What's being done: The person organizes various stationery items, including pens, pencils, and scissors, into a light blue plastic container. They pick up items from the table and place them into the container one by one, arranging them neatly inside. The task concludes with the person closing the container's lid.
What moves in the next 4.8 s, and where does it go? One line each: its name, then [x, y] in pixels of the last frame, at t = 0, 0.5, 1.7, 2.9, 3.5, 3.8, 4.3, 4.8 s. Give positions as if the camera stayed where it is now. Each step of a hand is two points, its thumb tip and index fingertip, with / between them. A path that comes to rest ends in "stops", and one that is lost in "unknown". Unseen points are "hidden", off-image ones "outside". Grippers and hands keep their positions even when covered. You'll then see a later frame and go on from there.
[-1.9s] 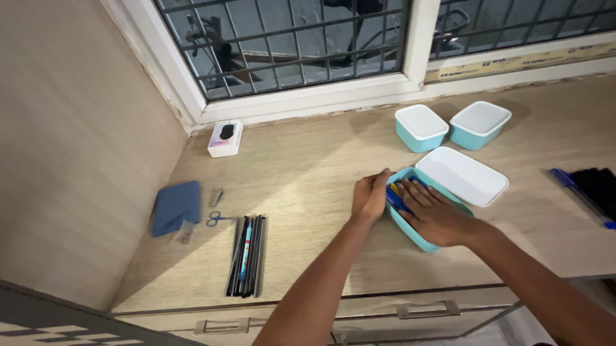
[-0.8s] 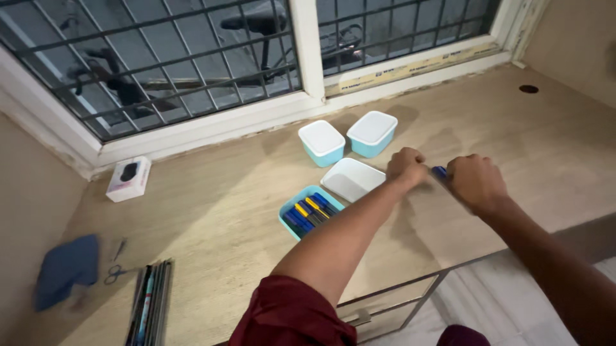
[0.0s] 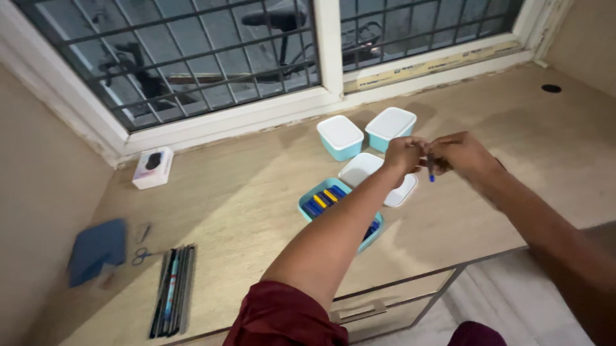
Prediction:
blue-capped ballpoint pen: [429, 163] [345, 173] [337, 213] hidden hidden hidden hidden hidden
blue-capped ballpoint pen: hidden [469, 193] [469, 193] [465, 180] [413, 124] [345, 162] [324, 217] hidden
left hand: [422, 146]/[428, 146] [324, 151]/[326, 147] [304, 173]/[310, 182] [450, 168]/[451, 163] [396, 141]/[400, 149] [319, 155]/[319, 155] [300, 182]/[309, 195] [294, 185]/[309, 192]
right hand: [432, 148]/[425, 153] [346, 185]/[354, 183] [338, 202]/[335, 196] [464, 178]/[458, 166] [410, 132]/[407, 139] [352, 162]/[354, 155] [327, 217]/[334, 200] [316, 219]/[322, 193]

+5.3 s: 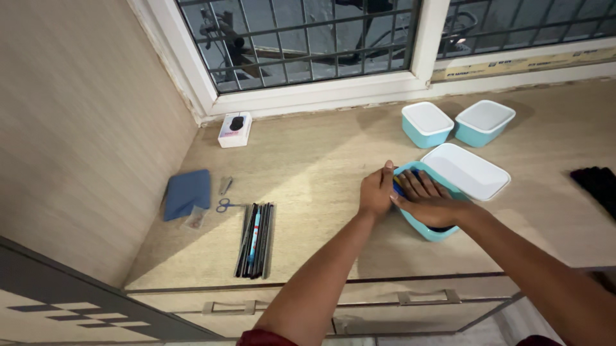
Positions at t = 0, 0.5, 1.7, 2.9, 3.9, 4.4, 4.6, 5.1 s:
black pen: hidden hidden hidden [510, 159] [436, 171] [425, 195] hidden hidden
left hand: [389, 163]/[397, 171] [391, 149]/[396, 161] [536, 178]/[544, 171] [497, 147]/[493, 135] [385, 170]/[386, 183] [388, 170]/[387, 183] [387, 171]/[389, 178] [385, 171]/[388, 177]
right hand: [395, 201]/[402, 175] [400, 195]/[405, 168] [548, 191]/[560, 165] [524, 163]/[526, 158] [442, 173]/[452, 166] [433, 192]/[432, 189] [407, 194]/[416, 175] [402, 201]/[400, 178]

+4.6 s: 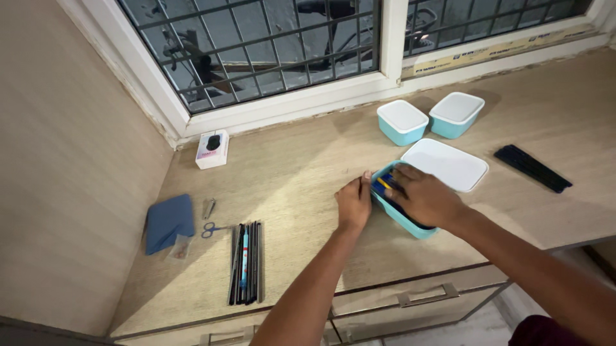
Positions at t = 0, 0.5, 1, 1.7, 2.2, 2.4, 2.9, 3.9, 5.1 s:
black pen: hidden hidden hidden hidden hidden hidden [498, 135] [425, 153] hidden
left hand: [367, 173]/[371, 179] [366, 173]/[369, 178] [369, 164]/[373, 173] [444, 149]/[449, 147] [487, 159]/[489, 156] [490, 155]/[494, 155] [439, 149]/[450, 134] [372, 168]/[374, 167] [374, 171]/[375, 168]
right hand: [390, 193]/[397, 173] [386, 200]/[382, 178] [382, 203]/[379, 178] [516, 164]/[511, 161] [537, 172]/[525, 163] [532, 172]/[513, 156] [505, 141]/[492, 126] [423, 152]/[433, 136] [394, 201]/[394, 176]

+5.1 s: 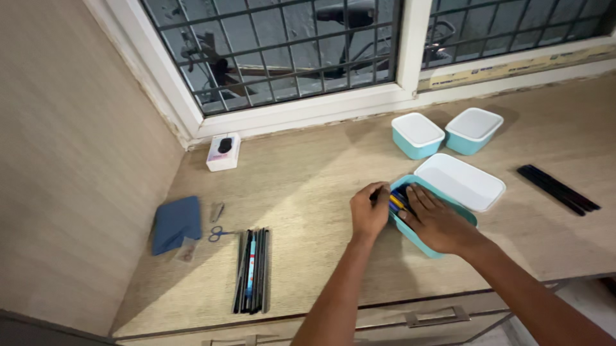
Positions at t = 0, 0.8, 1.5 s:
light blue open plastic container: [430, 215] [420, 220] [415, 214]
left hand: [385, 187]/[386, 184] [375, 179]/[382, 177] [367, 178]/[379, 178]
right hand: [403, 219]/[405, 193] [398, 228]/[389, 202] [390, 218]/[379, 191]

